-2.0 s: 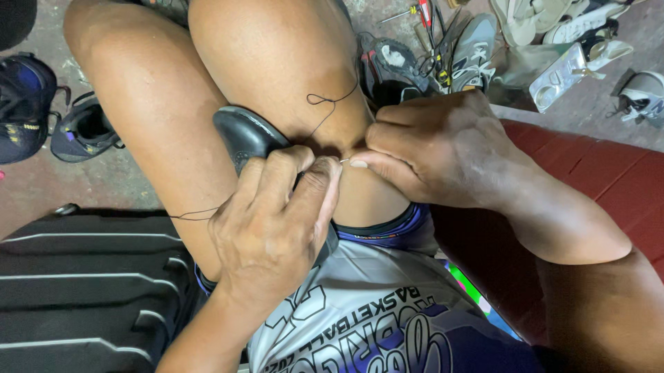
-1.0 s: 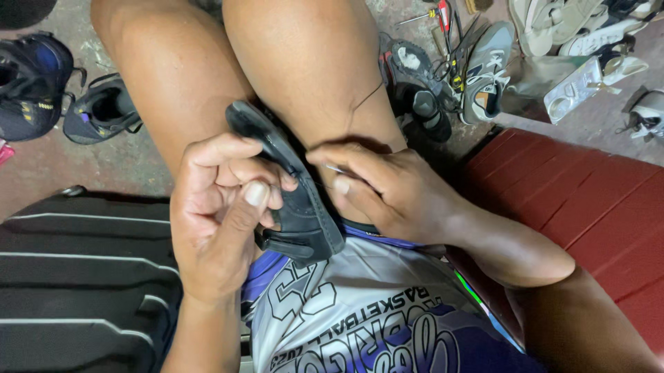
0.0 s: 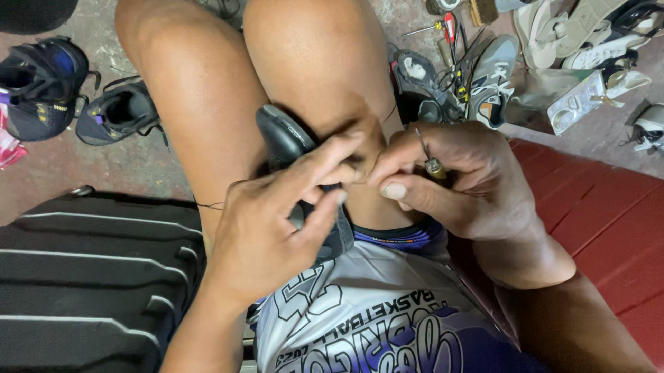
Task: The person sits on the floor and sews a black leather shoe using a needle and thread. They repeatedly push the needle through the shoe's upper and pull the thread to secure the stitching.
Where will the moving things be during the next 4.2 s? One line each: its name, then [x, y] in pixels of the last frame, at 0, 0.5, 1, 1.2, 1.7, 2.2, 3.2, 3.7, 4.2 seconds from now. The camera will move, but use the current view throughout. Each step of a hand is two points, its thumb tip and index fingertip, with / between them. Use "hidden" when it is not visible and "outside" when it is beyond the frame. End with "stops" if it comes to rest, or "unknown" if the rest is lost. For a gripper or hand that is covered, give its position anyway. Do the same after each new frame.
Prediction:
black leather strap shoe: [299, 166] [305, 176] [297, 171] [303, 169] [303, 183] [294, 181] [292, 178] [293, 180] [303, 179]
sewing awl with yellowish handle: [433, 164] hidden hidden hidden hidden [356, 168] [349, 167] [346, 168] [352, 168]
black sewing thread: [355, 183] [353, 136] [339, 140] [348, 147] [349, 153] [262, 199] [233, 210] [213, 176] [227, 176]
left hand: [339, 198]/[340, 124] [354, 202]/[301, 85] [348, 192]/[281, 79] [354, 183]/[282, 69] [255, 201]/[239, 155] [277, 208]/[258, 221] [185, 222]/[160, 261] [253, 198]/[222, 173] [283, 192]/[265, 217]
right hand: [382, 187]/[379, 182] [433, 60]/[442, 63] unknown

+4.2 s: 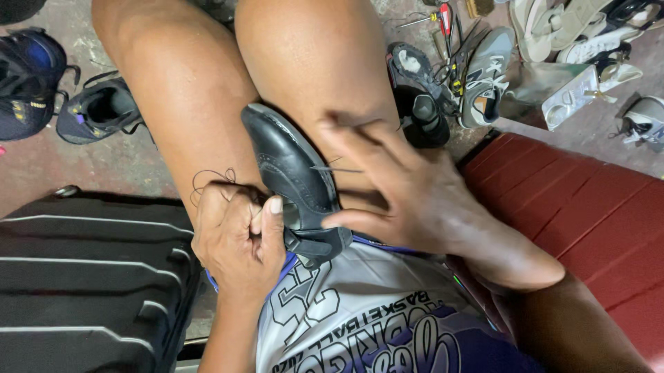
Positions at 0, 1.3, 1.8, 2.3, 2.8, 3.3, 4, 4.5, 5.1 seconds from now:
black leather strap shoe: [297, 181] [286, 186] [289, 183] [297, 197] [296, 201] [297, 197] [297, 191] stops
sewing awl with yellowish handle: [348, 171] [320, 171] [340, 148] [442, 120] [359, 197] [356, 192] [339, 174] [325, 161] [324, 159]
black sewing thread: [216, 181] [221, 186] [229, 196] [383, 137] stops
left hand: [276, 195]/[258, 221] [289, 200]/[277, 208] [325, 218]/[292, 197] [307, 232]/[291, 229] [294, 243]/[303, 211] [304, 240]/[309, 214] [306, 226]/[306, 205] [310, 219]/[308, 207] [313, 221]/[307, 215]
right hand: [332, 222]/[331, 122] [279, 175]/[300, 176] [296, 143]/[313, 154] [457, 95]/[428, 92] [358, 200]/[334, 180] [356, 198]/[331, 181] [360, 181]/[329, 161] [351, 164]/[329, 156] [339, 156]/[325, 157]

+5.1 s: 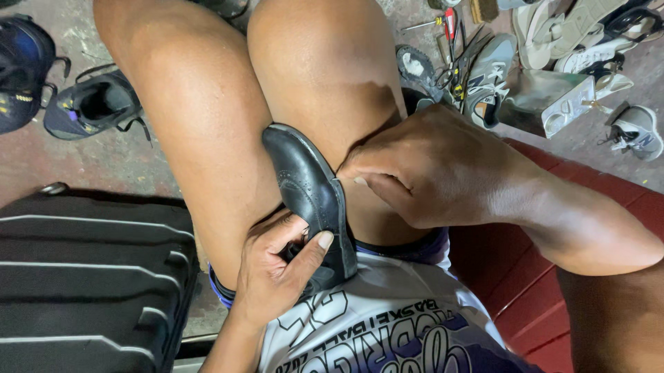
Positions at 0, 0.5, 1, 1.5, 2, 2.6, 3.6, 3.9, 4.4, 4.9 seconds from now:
black leather strap shoe: [312, 202] [312, 199] [307, 193] [334, 188] [324, 197] [321, 199] [315, 193] [312, 190] [312, 201] [314, 170]
sewing awl with yellowish handle: [348, 178] [371, 178] [394, 178] [429, 179] [418, 192] [376, 195] [368, 177] [388, 164] [406, 170] [387, 203]
black sewing thread: [358, 145] [297, 187] [227, 236] [222, 226] [235, 217] [236, 208] [236, 209] [239, 212] [375, 172] [389, 171]
left hand: [328, 236]/[322, 230] [326, 233]/[321, 231] [144, 243]/[151, 242] [276, 231]/[271, 225] [295, 208]/[313, 204] [317, 205]/[325, 199] [317, 206]/[325, 194] [301, 206]/[310, 203] [289, 235]/[267, 217] [354, 189]/[353, 181]
right hand: [364, 176]/[348, 176] [344, 170]/[360, 175] [367, 181]/[359, 174] [397, 180]/[390, 172] [388, 194]/[376, 182] [383, 204]/[372, 187] [362, 191]/[391, 172] [367, 184]/[419, 152] [403, 169]/[447, 161] [377, 231]/[384, 183]

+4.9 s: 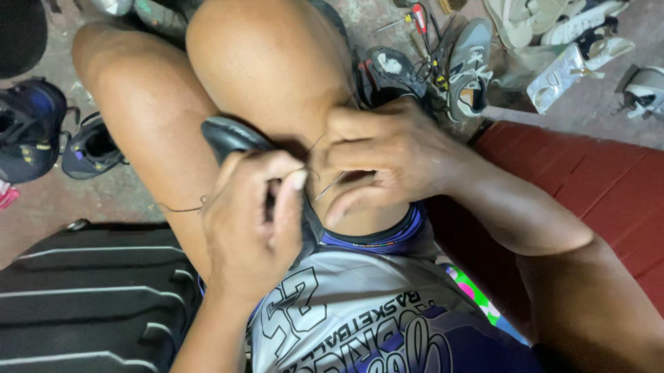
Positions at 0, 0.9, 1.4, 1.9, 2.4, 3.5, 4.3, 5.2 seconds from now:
black leather strap shoe: [259, 161] [271, 205] [270, 185] [274, 183] [270, 188] [267, 202] [263, 195] [268, 191]
sewing awl with yellowish handle: [334, 183] [352, 172] [361, 141] [338, 164] [313, 188] [318, 180] [307, 172] [290, 160]
black sewing thread: [314, 147] [306, 186] [314, 157] [323, 159] [310, 169] [202, 210] [225, 227] [232, 203]
left hand: [295, 172]/[290, 164] [256, 189]/[239, 139] [327, 203]/[272, 98] [319, 203]/[252, 101] [309, 195]/[253, 109] [232, 216]/[205, 264] [170, 232]/[146, 221] [229, 207]/[227, 241]
right hand: [328, 212]/[328, 164] [326, 199]/[329, 187] [346, 137]/[361, 137] outside [330, 173]/[306, 127] [283, 225]/[272, 144] [278, 212]/[259, 139] [270, 207]/[267, 134]

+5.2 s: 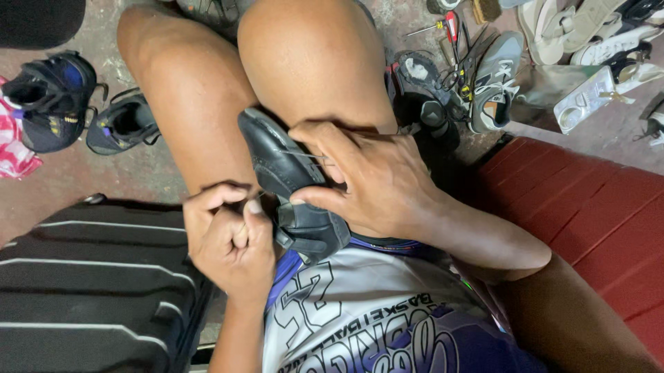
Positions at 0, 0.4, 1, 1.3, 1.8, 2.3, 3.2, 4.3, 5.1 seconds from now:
black leather strap shoe: [294, 186] [296, 187] [300, 182] [301, 183] [294, 180] [308, 223] [310, 195] [309, 190] [307, 190]
sewing awl with yellowish handle: [320, 159] [362, 156] [347, 138] [348, 125] [372, 110] [344, 157] [398, 180] [348, 170] [326, 157]
black sewing thread: [251, 195] [325, 165] [210, 208] [206, 209] [326, 119] stops
left hand: [253, 200]/[249, 233] [281, 200]/[264, 200] [298, 196]/[279, 209] [293, 203]/[279, 209] [322, 218]/[307, 209] [316, 256]/[297, 246] [317, 229]/[304, 230] [322, 223]/[318, 216] [323, 217]/[319, 194]
right hand: [295, 203]/[299, 131] [335, 169]/[350, 158] [304, 140]/[331, 149] [307, 116]/[333, 132] [339, 107]/[346, 128] [304, 178]/[285, 137] [379, 174]/[358, 159] [362, 171]/[332, 154] [344, 157]/[324, 151]

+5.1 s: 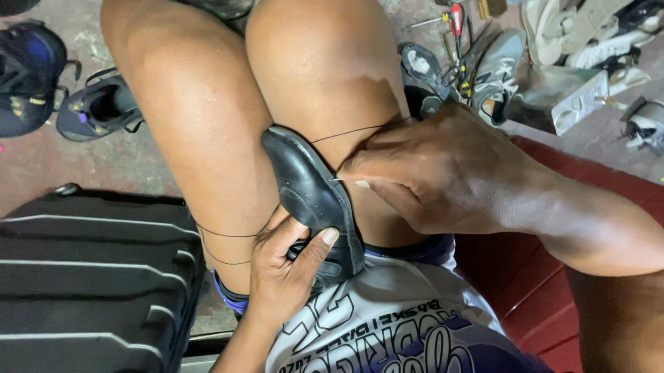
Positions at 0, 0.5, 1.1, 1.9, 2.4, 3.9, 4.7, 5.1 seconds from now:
black leather strap shoe: [315, 205] [315, 202] [305, 223] [330, 200] [329, 202] [322, 208] [312, 200] [305, 206]
sewing awl with yellowish handle: [348, 180] [333, 178] [381, 187] [430, 182] [427, 187] [358, 196] [384, 163] [364, 172]
black sewing thread: [342, 134] [342, 134] [342, 134] [272, 241] [219, 223] [221, 226] stops
left hand: [332, 234]/[328, 210] [331, 232]/[328, 209] [281, 255]/[278, 243] [251, 256]/[244, 247] [302, 211]/[320, 202] [314, 207]/[323, 196] [291, 216]/[302, 207] [286, 229]/[295, 210]
right hand: [367, 182]/[345, 173] [356, 167]/[358, 176] [354, 189]/[351, 181] [396, 187]/[384, 177] [390, 190]/[381, 183] [397, 201]/[374, 191] [364, 184]/[412, 152] [371, 175]/[406, 159]

